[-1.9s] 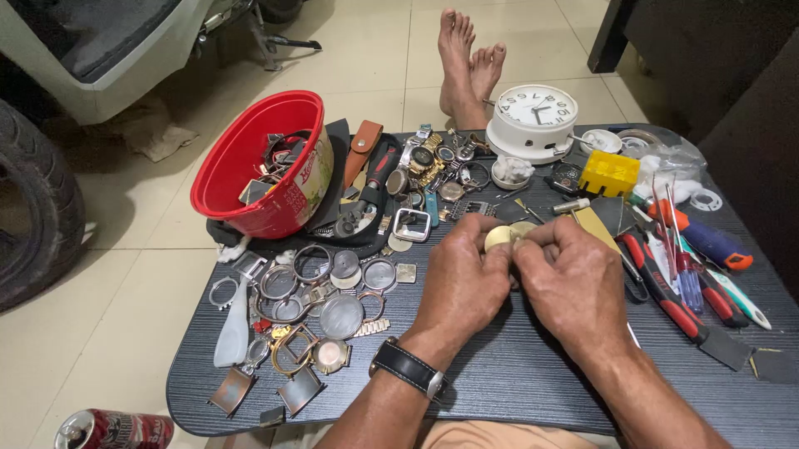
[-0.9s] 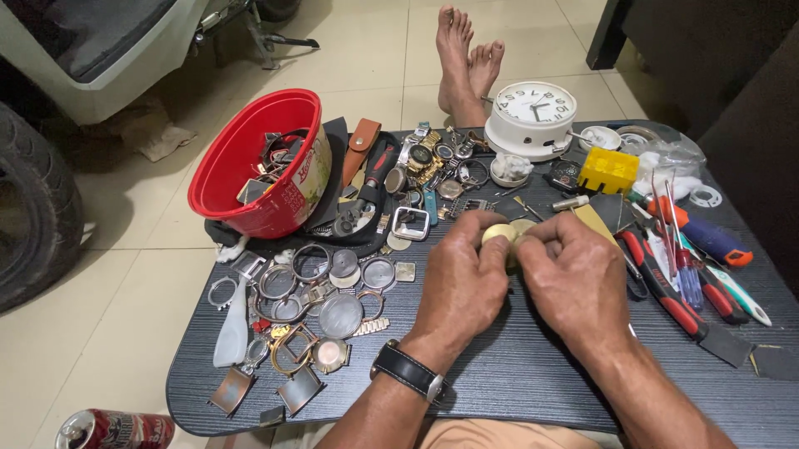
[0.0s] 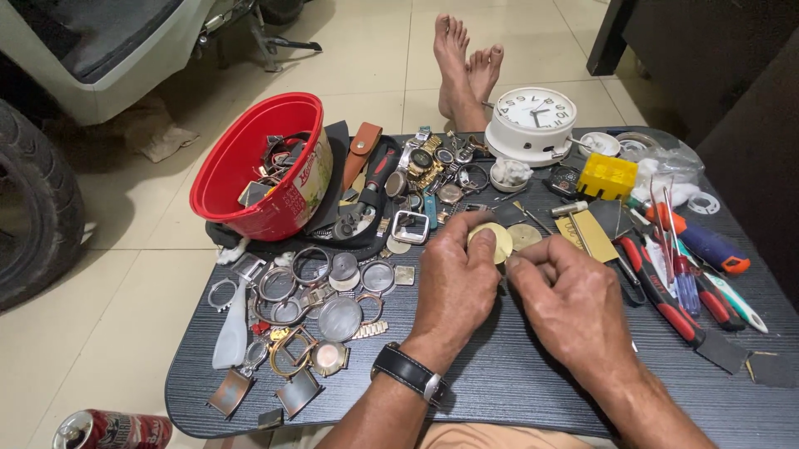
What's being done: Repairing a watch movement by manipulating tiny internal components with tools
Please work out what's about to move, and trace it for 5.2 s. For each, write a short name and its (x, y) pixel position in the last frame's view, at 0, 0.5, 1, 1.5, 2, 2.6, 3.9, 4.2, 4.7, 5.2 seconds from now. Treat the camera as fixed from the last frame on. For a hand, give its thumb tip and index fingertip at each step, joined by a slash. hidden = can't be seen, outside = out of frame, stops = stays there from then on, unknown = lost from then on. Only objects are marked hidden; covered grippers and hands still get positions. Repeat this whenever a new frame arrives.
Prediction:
round gold watch dial: (492, 242) (492, 242) (492, 242) (494, 246) (491, 246) (492, 234) (507, 235) (489, 231) (491, 235) (492, 239)
left hand: (487, 238)/(493, 220) (486, 237)/(492, 221) (487, 236)/(491, 221) (487, 239)/(497, 226) (484, 237)/(488, 225) (475, 224)/(475, 219) (504, 241)/(502, 230) (479, 231)/(490, 222) stops
right hand: (518, 269)/(519, 277) (517, 273)/(519, 285) (520, 273)/(516, 279) (519, 266)/(518, 275) (522, 260)/(522, 273) (511, 266)/(511, 277) (535, 246)/(539, 228) (530, 254)/(526, 254) (511, 268)/(509, 270) (517, 264)/(517, 274)

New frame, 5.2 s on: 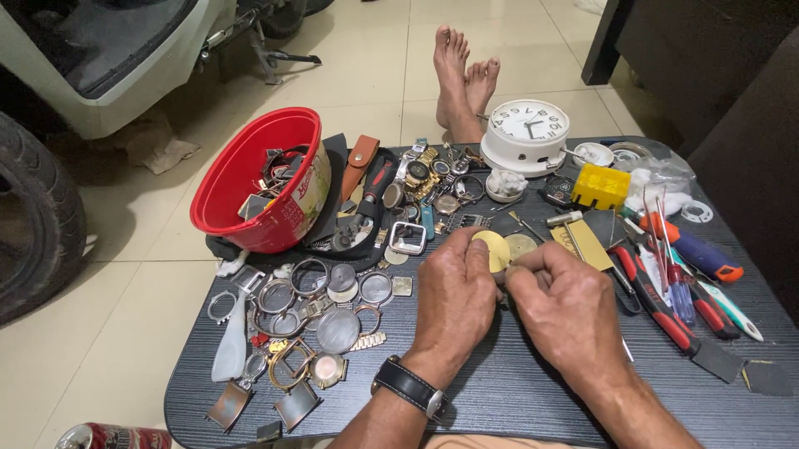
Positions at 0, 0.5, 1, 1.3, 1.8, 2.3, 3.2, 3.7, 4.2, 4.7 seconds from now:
right hand: (516, 276)/(515, 285) (517, 273)/(513, 280) (518, 275)/(516, 285) (520, 283)/(515, 286) (515, 281)/(513, 285) (514, 274)/(514, 280) (515, 274)/(513, 280) (517, 277)/(513, 283) (516, 264)/(517, 254) (522, 274)/(520, 272)

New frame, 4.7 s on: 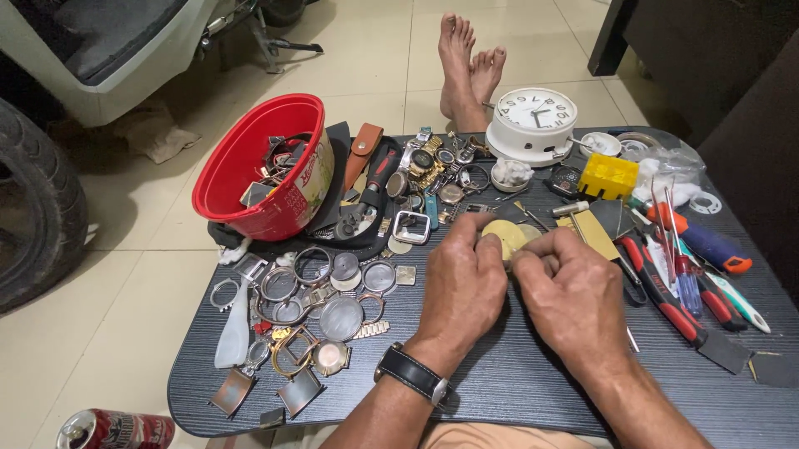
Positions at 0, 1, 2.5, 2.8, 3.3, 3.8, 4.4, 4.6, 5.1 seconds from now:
right hand: (525, 261)/(523, 260) (527, 259)/(521, 258) (524, 263)/(523, 271) (525, 269)/(522, 278) (522, 268)/(521, 276) (528, 259)/(528, 268) (527, 272)/(525, 279) (531, 262)/(529, 255) (522, 254)/(525, 248)

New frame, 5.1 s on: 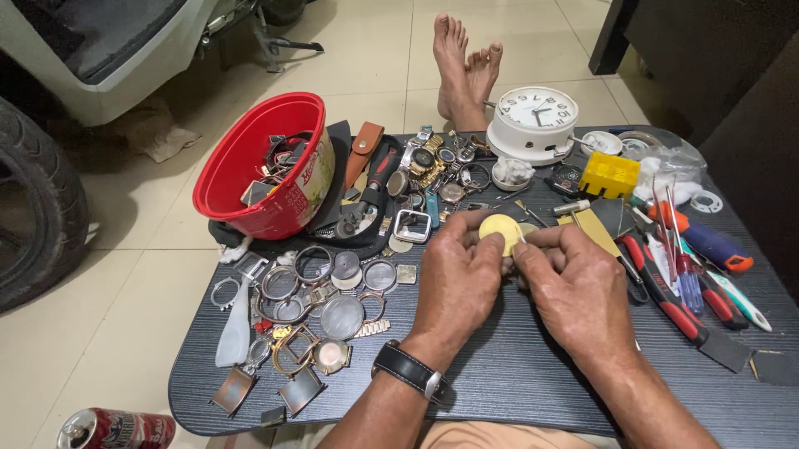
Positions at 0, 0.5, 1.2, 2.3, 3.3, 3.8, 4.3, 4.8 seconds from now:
left hand: (492, 240)/(488, 215) (489, 237)/(493, 218) (489, 240)/(496, 229) (489, 246)/(499, 223) (490, 250)/(499, 215) (495, 254)/(504, 228) stops
right hand: (522, 252)/(525, 247) (526, 265)/(521, 264) (525, 271)/(522, 278) (524, 265)/(523, 270) (524, 271)/(522, 275) (522, 262)/(525, 268) (524, 269)/(523, 274) (525, 271)/(522, 276)

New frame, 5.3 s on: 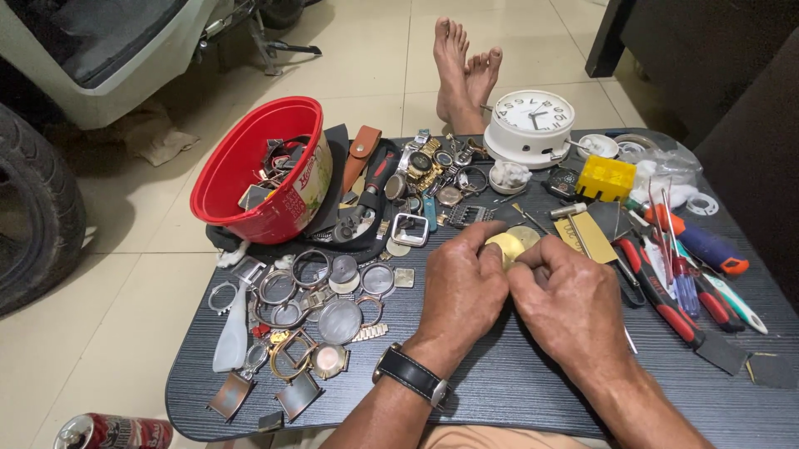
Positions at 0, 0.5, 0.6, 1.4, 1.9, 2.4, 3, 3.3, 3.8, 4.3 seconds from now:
left hand: (492, 254)/(502, 230) (488, 251)/(497, 227) (489, 249)/(497, 226) (484, 243)/(497, 220) (510, 257)/(505, 216) (488, 245)/(492, 224) stops
right hand: (521, 274)/(521, 281) (525, 273)/(522, 278) (527, 272)/(524, 276) (527, 263)/(521, 259) (534, 244)/(544, 232) (524, 261)/(528, 267) (524, 261)/(526, 271) (523, 268)/(523, 275) (523, 270)/(515, 268) (524, 266)/(520, 267)

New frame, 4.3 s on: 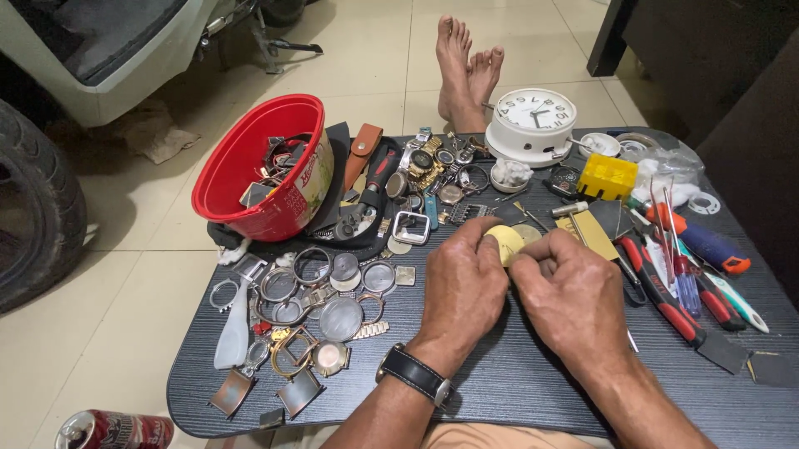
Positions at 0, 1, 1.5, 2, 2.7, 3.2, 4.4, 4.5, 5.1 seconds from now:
left hand: (484, 240)/(501, 223) (487, 241)/(504, 224) (481, 239)/(500, 223) (480, 238)/(499, 223) (486, 246)/(501, 217) (491, 249)/(508, 224) (485, 245)/(498, 225) (487, 240)/(486, 224) (481, 233)/(485, 227)
right hand: (524, 263)/(520, 263) (523, 259)/(523, 257) (515, 270)/(510, 267) (514, 275)/(511, 271) (515, 258)/(510, 256) (515, 258)/(510, 254) (535, 256)/(532, 250) (533, 253)/(530, 247) (527, 258)/(527, 253)

